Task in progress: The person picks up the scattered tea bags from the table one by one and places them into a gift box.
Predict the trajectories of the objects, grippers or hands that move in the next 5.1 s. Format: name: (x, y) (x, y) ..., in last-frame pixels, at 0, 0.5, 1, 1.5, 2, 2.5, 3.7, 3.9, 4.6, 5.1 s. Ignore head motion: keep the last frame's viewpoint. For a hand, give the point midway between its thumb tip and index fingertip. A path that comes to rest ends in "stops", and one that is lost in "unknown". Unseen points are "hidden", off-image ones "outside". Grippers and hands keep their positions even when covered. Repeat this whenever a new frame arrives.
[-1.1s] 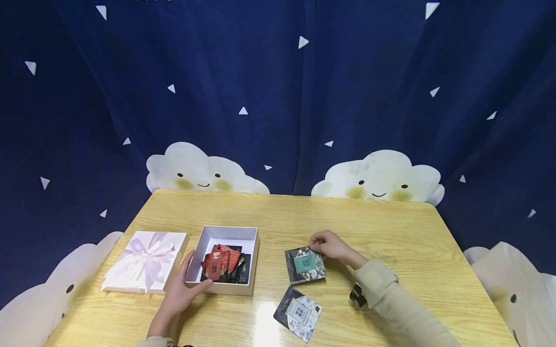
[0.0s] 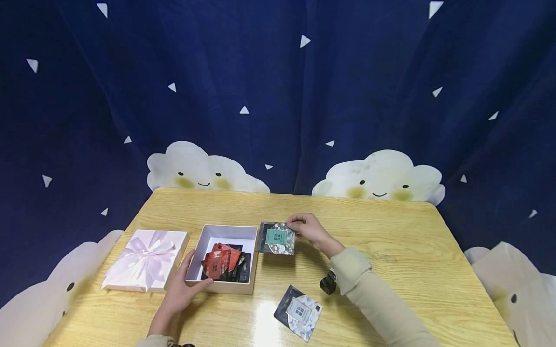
black tea bag with teal label: (277, 238) (249, 243) (232, 246) (219, 251) stops
black and white floral tea bag: (298, 312) (298, 312) (298, 312) (298, 312) (298, 312) (298, 312) (299, 303) (302, 300) (294, 284) (277, 261)
right hand: (288, 225) (261, 228) (249, 233) (260, 236) (273, 254) (285, 280) (302, 283) (304, 278) (302, 263) (288, 244)

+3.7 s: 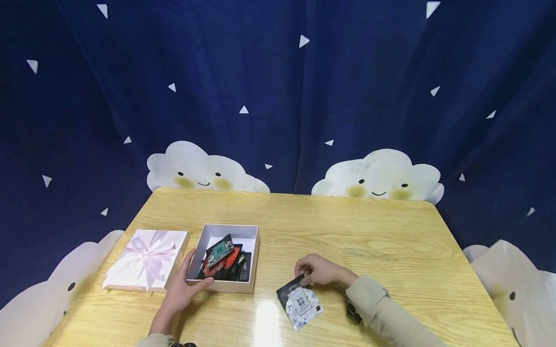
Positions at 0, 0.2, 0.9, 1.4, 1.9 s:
black and white floral tea bag: (300, 302) (303, 299) (294, 283) (277, 260) hidden
right hand: (302, 282) (304, 277) (302, 262) (288, 243) unknown

